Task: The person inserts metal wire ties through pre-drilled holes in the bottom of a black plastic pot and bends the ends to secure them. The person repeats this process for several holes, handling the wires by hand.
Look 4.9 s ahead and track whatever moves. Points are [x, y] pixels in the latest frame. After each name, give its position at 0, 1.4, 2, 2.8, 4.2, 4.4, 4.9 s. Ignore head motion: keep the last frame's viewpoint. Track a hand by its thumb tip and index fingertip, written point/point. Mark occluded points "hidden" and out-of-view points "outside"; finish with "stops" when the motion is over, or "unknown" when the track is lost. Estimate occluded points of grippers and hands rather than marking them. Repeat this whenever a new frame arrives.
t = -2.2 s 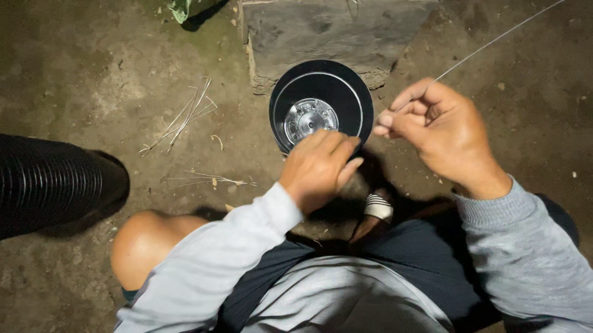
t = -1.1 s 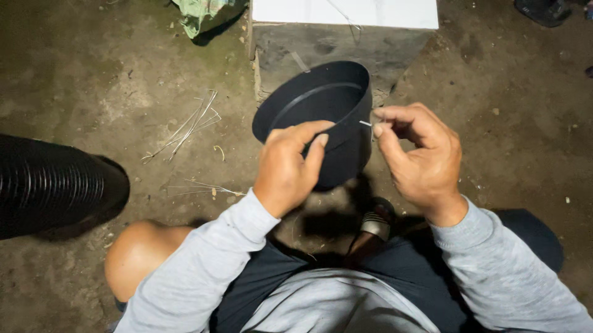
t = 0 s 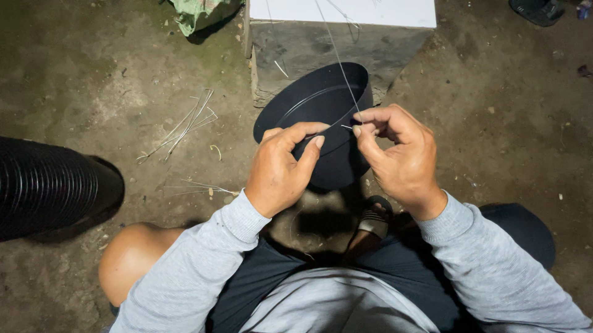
black plastic pot: [321, 120] [320, 119] [319, 114] [315, 115] stops
three-strand wire hanger with hook: [332, 39] [339, 41] [282, 41] [257, 50] [292, 45] [296, 50] [299, 44]
left hand: [320, 141]/[327, 131] [321, 140]/[325, 130] [329, 146]/[334, 136] [333, 145]/[332, 141] [329, 137]/[327, 136] [327, 135]/[326, 133] [338, 144]/[338, 138]
right hand: [359, 127]/[360, 117] [360, 128]/[361, 120] [353, 136]/[351, 125] [340, 155]/[348, 134] [339, 155]/[341, 147] [340, 157]/[338, 150] [331, 146]/[339, 137]

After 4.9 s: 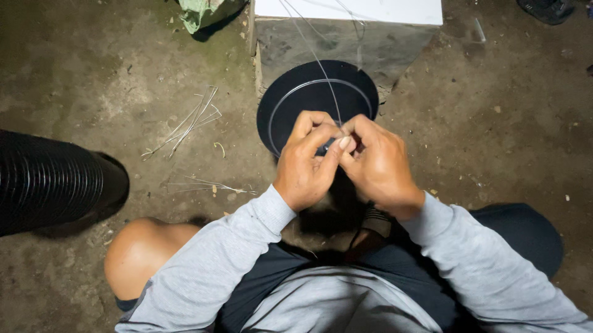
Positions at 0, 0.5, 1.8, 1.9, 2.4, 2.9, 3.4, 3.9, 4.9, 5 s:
black plastic pot: [318, 111] [318, 111] [318, 117] [317, 117] [318, 117] [320, 117] [320, 108] [317, 114] [325, 128] [325, 129]
three-strand wire hanger with hook: [306, 42] [318, 60] [297, 24] [301, 34] [300, 19] [272, 23] [276, 28] [306, 27] [323, 25] [326, 26]
left hand: [343, 142]/[344, 135] [336, 137]/[334, 131] [332, 136]/[332, 135] [332, 137]/[332, 136] [332, 138]/[332, 137] [297, 120]/[296, 119] [324, 136]/[316, 111] [320, 139]/[317, 136] [300, 130]/[292, 136] [301, 131]/[293, 136]
right hand: [337, 144]/[345, 135] [337, 159]/[337, 153] [435, 59]/[452, 46] [433, 57]/[440, 48] [431, 56]/[433, 59] [375, 85]/[377, 87] [349, 116]/[357, 116] [389, 91]/[393, 87] [373, 95]/[370, 89] [373, 95]/[371, 89]

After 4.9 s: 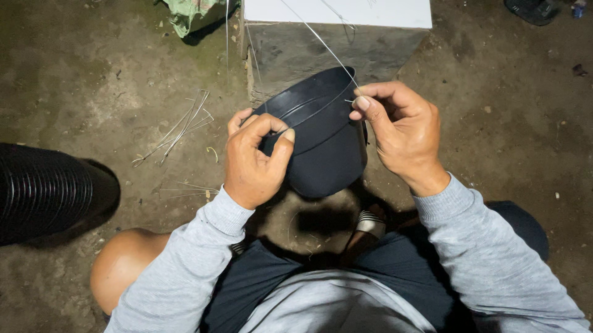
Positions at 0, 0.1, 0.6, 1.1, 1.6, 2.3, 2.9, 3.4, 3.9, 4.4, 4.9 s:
black plastic pot: [315, 131] [315, 131] [313, 125] [308, 119] [305, 110] [311, 115] [312, 117] [306, 114] [309, 115] [310, 116] [309, 122]
three-strand wire hanger with hook: [310, 30] [313, 30] [304, 32] [323, 38] [283, 40] [299, 40] [297, 40] [291, 41] [301, 39] [286, 41] [273, 37]
left hand: [290, 134]/[283, 139] [291, 134]/[283, 139] [310, 145]/[307, 136] [301, 160]/[299, 152] [321, 156]/[325, 144] [330, 147]/[317, 132] [335, 157]/[337, 135] [328, 140]/[329, 139] [337, 147]/[338, 141] [329, 145]/[329, 138] [319, 142]/[320, 138]
right hand: [361, 98]/[359, 92] [362, 98]/[359, 92] [354, 107]/[353, 98] [348, 139]/[361, 126] [331, 149]/[346, 138] [340, 148]/[336, 134] [343, 149]/[343, 147] [343, 153]/[343, 149] [331, 150]/[344, 141] [337, 164]/[335, 153] [353, 174]/[345, 124]

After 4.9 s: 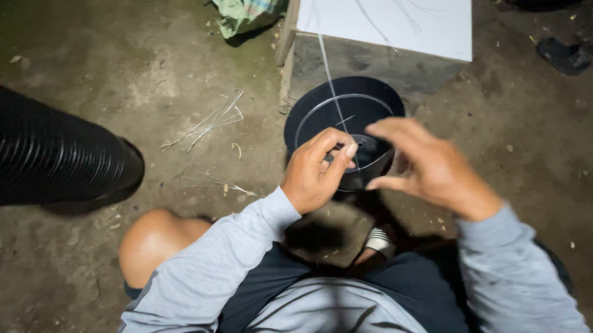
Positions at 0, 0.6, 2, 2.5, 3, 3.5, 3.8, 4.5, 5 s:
black plastic pot: [345, 130] [289, 131] hidden hidden [1, 163] [1, 163] hidden hidden hidden
three-strand wire hanger with hook: [322, 48] [202, 17] hidden hidden hidden hidden hidden hidden hidden
three-strand wire hanger with hook: [221, 183] hidden hidden [251, 187] [257, 174] [299, 164] [322, 173] [325, 172] [329, 171]
left hand: [350, 149]/[350, 147] [204, 121]/[210, 118] [179, 152]/[172, 154] [195, 142]/[177, 138] [235, 159]/[234, 141] [295, 150]/[305, 142] [310, 144]/[318, 134] [323, 146]/[335, 135] [316, 144]/[332, 130]
right hand: [376, 185]/[375, 137] [369, 141]/[361, 122] [144, 107]/[160, 111] [288, 212]/[280, 204] [268, 171]/[264, 166] [308, 111]/[302, 94] [329, 154]/[321, 153] [338, 162]/[337, 166] [342, 160]/[342, 167]

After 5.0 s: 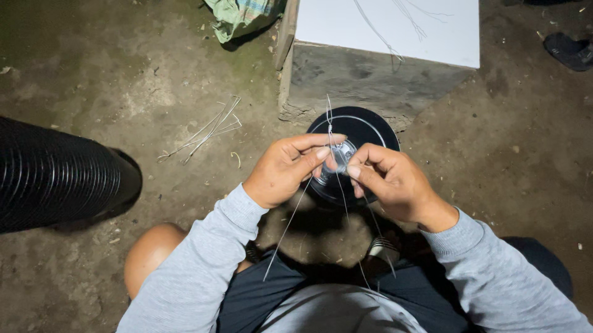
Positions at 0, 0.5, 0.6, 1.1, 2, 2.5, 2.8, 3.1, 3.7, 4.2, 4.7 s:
three-strand wire hanger with hook: [337, 180] [327, 182] [330, 182] [338, 180] [313, 172] [267, 129] [364, 109] [477, 86] [431, 76] [408, 126] [392, 59]
left hand: [325, 154]/[341, 139] [324, 156]/[334, 133] [326, 157]/[334, 136] [330, 154]/[332, 145] [313, 142]/[322, 133] [249, 85]/[253, 69] [269, 86]/[247, 43] [351, 199]/[345, 185] [349, 196]/[341, 196] [345, 152]/[348, 142] [340, 152]/[342, 144]
right hand: [352, 170]/[352, 177] [349, 166]/[346, 160] [342, 172]/[337, 164] [351, 173]/[341, 171] [355, 176]/[353, 171] [337, 238]/[330, 230] [351, 191]/[345, 190] [423, 118]/[420, 115] [411, 120]/[410, 105] [398, 134]/[399, 114] [384, 140]/[385, 121]

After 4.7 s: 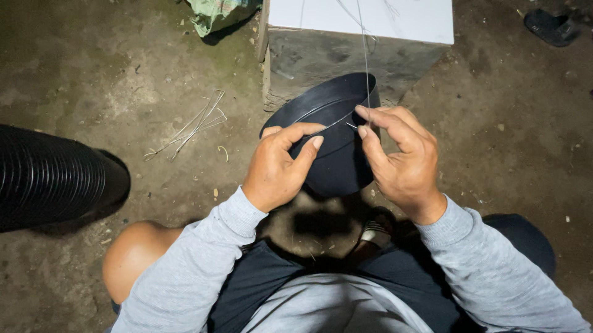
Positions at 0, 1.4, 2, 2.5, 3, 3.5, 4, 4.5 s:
black plastic pot: [328, 132] [319, 116] [323, 120] stops
three-strand wire hanger with hook: [364, 42] [300, 45] [381, 58] [344, 54] [358, 55] [349, 52] [330, 50] [316, 52]
left hand: [320, 142]/[322, 133] [333, 143]/[335, 140] [342, 162]/[338, 161] [340, 159]/[332, 141] [341, 148]/[343, 143] [339, 144]/[338, 139] [336, 147]/[337, 141] [330, 143]/[330, 140]
right hand: [363, 127]/[363, 107] [343, 156]/[348, 133] [345, 163]/[353, 154] [354, 160]/[349, 149] [349, 154]/[354, 153] [341, 157]/[350, 155] [342, 165]/[343, 155] [345, 157]/[357, 141]

